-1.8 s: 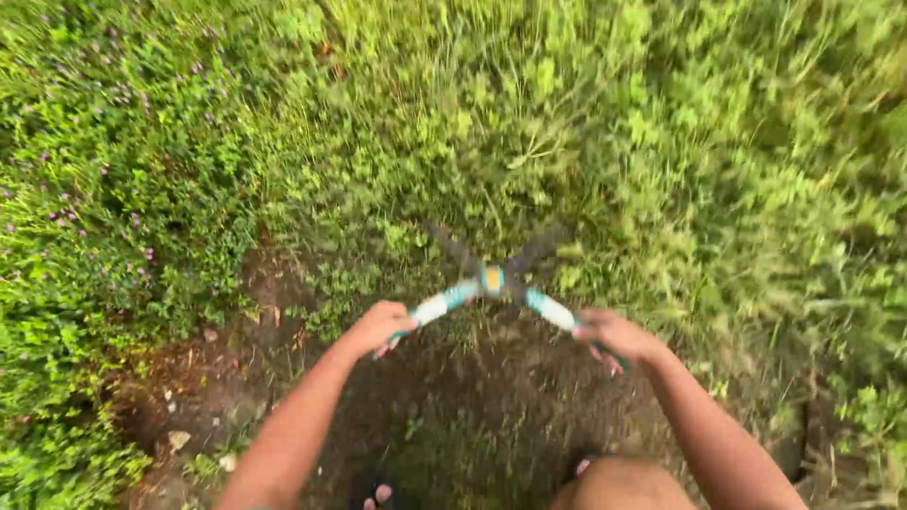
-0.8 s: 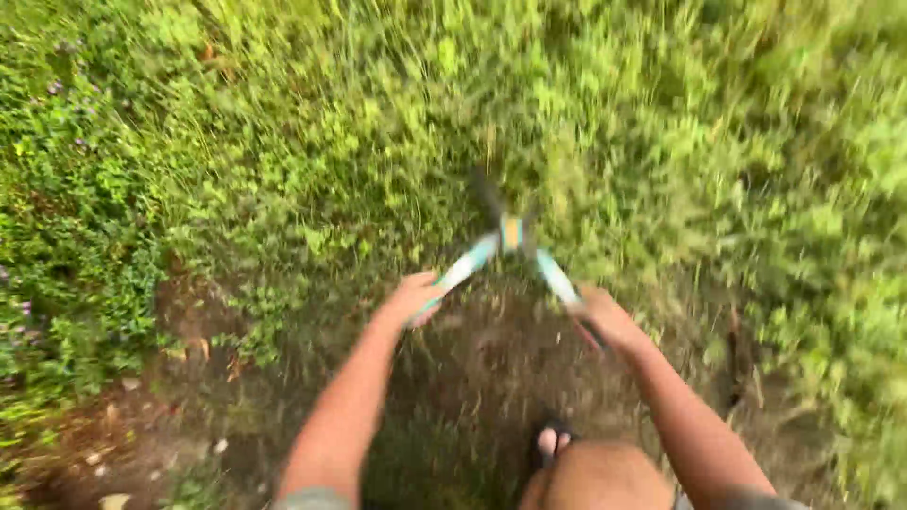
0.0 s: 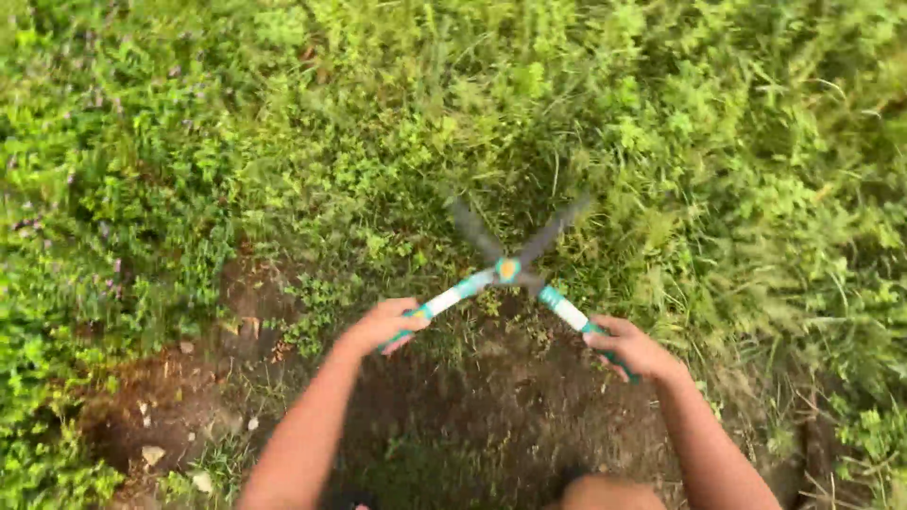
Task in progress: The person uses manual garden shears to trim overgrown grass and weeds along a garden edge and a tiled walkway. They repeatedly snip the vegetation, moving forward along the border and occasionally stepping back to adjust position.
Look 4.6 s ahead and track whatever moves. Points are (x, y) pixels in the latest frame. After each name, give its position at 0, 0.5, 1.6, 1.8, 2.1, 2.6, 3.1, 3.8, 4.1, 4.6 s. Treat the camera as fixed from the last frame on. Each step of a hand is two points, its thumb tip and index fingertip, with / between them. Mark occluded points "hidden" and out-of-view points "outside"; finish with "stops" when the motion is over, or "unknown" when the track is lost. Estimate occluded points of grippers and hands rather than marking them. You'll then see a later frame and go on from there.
teal and white garden shears: (507, 271) (458, 254) (329, 363) (341, 347) (306, 330) (296, 292) (308, 253) (242, 240) (262, 274) (309, 192)
left hand: (425, 322)/(422, 324) (392, 319)/(391, 325) (264, 462)/(263, 436) (338, 444)/(336, 450) (269, 432)/(274, 427) (231, 367)/(235, 369) (237, 306)/(242, 309) (264, 326)/(273, 331) (225, 356)/(236, 350) (271, 256)/(276, 267)
right hand: (589, 339)/(585, 335) (531, 312)/(533, 318) (426, 364)/(429, 368) (395, 407)/(402, 406) (378, 387)/(382, 390) (378, 334)/(384, 336) (376, 302)/(385, 304) (292, 304)/(301, 306) (321, 319)/(334, 313) (362, 239)/(371, 249)

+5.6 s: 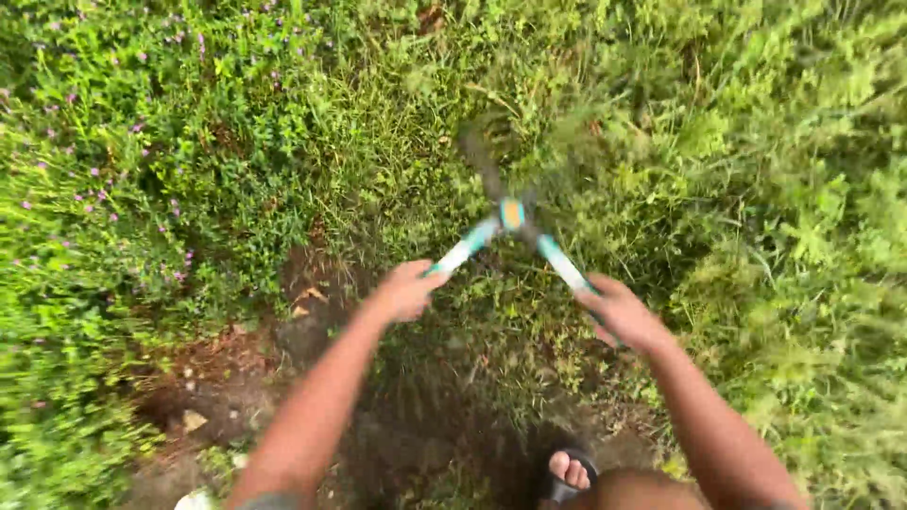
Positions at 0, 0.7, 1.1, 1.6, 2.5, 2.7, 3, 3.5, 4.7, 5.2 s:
teal and white garden shears: (512, 214) (456, 151) (497, 106) (654, 205) (701, 331) (690, 349) (741, 232) (827, 288) outside outside
left hand: (446, 280)/(437, 280) (437, 256)/(436, 270) (470, 207)/(472, 212) (602, 281)/(595, 288) (615, 380)/(607, 374) (589, 377)/(581, 370) (673, 311)/(655, 318) (735, 331)/(717, 328) (794, 398)/(773, 391) (817, 448)/(796, 439)
right hand: (576, 295)/(577, 298) (490, 253)/(492, 260) (508, 209)/(510, 216) (632, 303)/(632, 309) (669, 433)/(667, 440) (672, 460)/(682, 472) (696, 337)/(691, 346) (754, 359)/(743, 364) outside outside

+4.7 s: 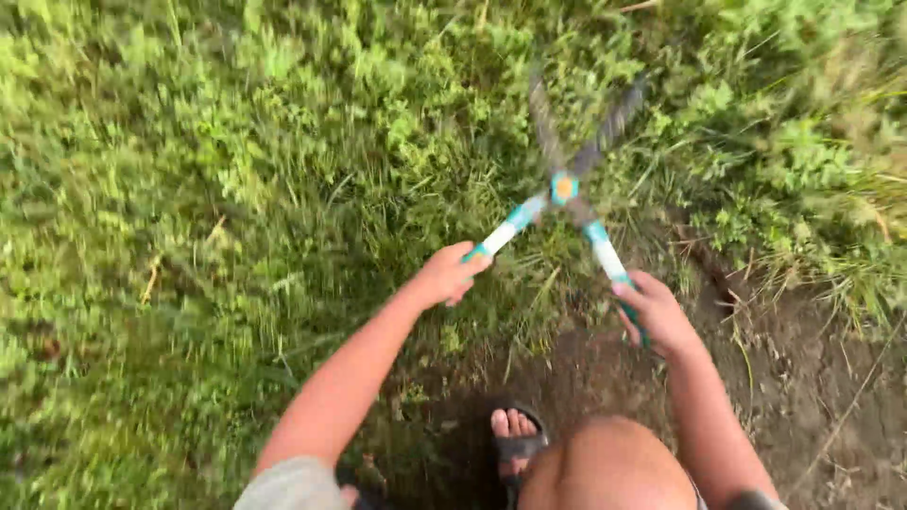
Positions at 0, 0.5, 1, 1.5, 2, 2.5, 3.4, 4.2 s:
teal and white garden shears: (564, 188) (600, 165) (678, 195) (755, 263) (722, 166) (617, 171) (499, 98) (681, 88)
left hand: (485, 261)/(481, 265) (540, 260)/(537, 262) (593, 246)/(579, 246) (662, 277)/(649, 277) (624, 218)/(603, 227) (538, 227)/(528, 233) (482, 181)/(480, 193) (607, 152)/(599, 162)
right hand: (613, 288)/(609, 291) (599, 277)/(597, 280) (669, 297)/(666, 305) (719, 361)/(708, 365) (701, 281)/(696, 285) (646, 272)/(643, 273) (524, 182)/(524, 190) (684, 176)/(681, 186)

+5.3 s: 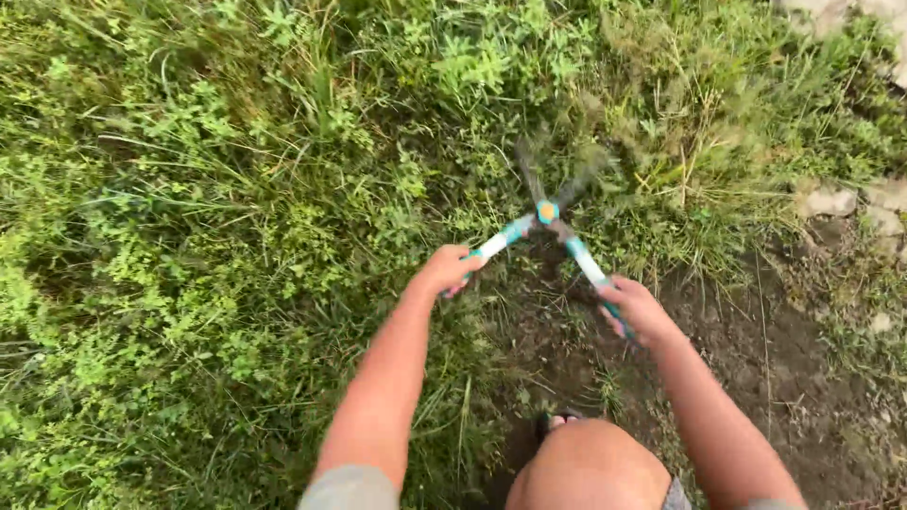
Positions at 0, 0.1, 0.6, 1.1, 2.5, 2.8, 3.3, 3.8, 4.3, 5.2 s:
teal and white garden shears: (547, 213) (543, 181) (598, 124) (652, 248) (533, 144) (515, 171) (458, 162) (403, 106) (275, 344) (152, 496)
left hand: (479, 264)/(472, 270) (527, 250)/(517, 259) (569, 204)/(559, 216) (567, 269)/(557, 273) (490, 209)/(473, 214) (460, 242)/(457, 251) (389, 230)/(384, 240) (327, 205)/(323, 216) (212, 473)/(216, 488) outside
right hand: (598, 290)/(596, 292) (554, 258)/(554, 266) (600, 210)/(597, 214) (703, 337)/(697, 338) (586, 204)/(585, 204) (581, 237)/(581, 240) (544, 198)/(546, 205) (513, 170)/(511, 167) (402, 310)/(400, 301) (234, 455)/(252, 423)

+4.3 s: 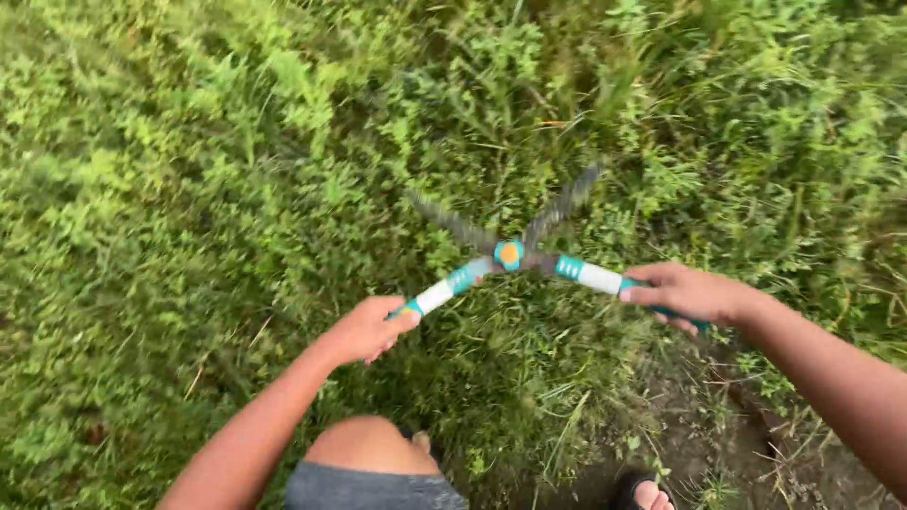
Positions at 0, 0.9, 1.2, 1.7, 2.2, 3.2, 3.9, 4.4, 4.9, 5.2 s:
teal and white garden shears: (509, 255) (325, 307) (308, 305) (307, 320) (278, 390) (266, 281) (339, 254) (321, 173) (440, 204) (417, 136)
left hand: (413, 319)/(406, 331) (309, 395)/(315, 403) (304, 398)/(312, 408) (277, 410)/(278, 419) (270, 496)/(269, 509) (239, 373)/(241, 380) (287, 326)/(285, 334) (299, 253)/(297, 267) (360, 246)/(358, 249) (430, 218)/(435, 227)
right hand: (629, 294)/(616, 287) (403, 317)/(416, 304) (384, 340)/(390, 342) (381, 312)/(388, 316) (348, 354)/(358, 351) (352, 284)/(362, 280) (422, 265)/(431, 271) (386, 215)/(404, 218) (536, 212)/(541, 221) (466, 193)/(473, 201)

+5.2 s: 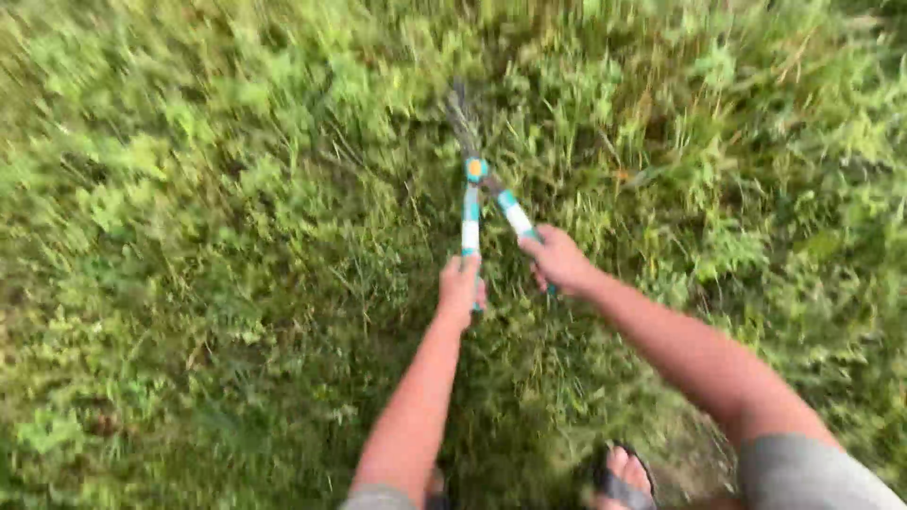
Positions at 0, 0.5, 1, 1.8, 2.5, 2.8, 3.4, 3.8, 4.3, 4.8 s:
teal and white garden shears: (475, 170) (486, 210) (520, 193) (575, 159) (693, 192) (672, 250) (687, 215) (703, 202) (643, 230) (581, 190)
left hand: (475, 257)/(478, 265) (488, 295)/(482, 297) (514, 278)/(518, 287) (523, 220)/(508, 219) (662, 265)/(654, 276) (588, 267)/(579, 274) (646, 283)/(637, 294) (645, 261)/(633, 276) (541, 270)/(535, 280) (501, 241)/(492, 251)
right hand: (521, 240)/(527, 249) (524, 284)/(526, 292) (577, 263)/(577, 270) (623, 228)/(627, 235) (695, 279)/(692, 289) (741, 330)/(734, 332) (701, 305)/(695, 313) (731, 299)/(724, 307) (739, 316)/(731, 316) (662, 245)/(661, 249)

